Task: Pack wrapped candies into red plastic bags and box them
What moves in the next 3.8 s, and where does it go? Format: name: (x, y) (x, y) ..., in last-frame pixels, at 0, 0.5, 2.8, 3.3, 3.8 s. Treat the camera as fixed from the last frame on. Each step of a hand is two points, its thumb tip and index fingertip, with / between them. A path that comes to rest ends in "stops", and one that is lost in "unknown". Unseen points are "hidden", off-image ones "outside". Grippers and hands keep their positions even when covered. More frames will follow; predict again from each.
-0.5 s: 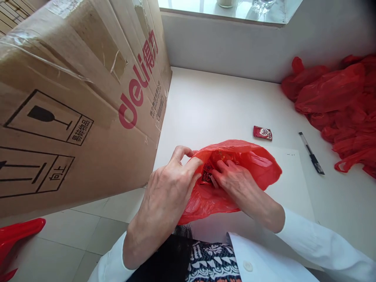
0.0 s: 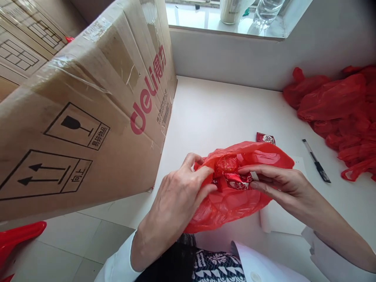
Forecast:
red plastic bag: (236, 190) (237, 185) hidden (290, 203) (236, 238)
red and white wrapped candy: (238, 181) (230, 191) hidden hidden hidden
left hand: (211, 182)/(212, 175) (223, 193)/(223, 195) unknown
right hand: (251, 182)/(240, 172) (242, 189)/(232, 180) unknown

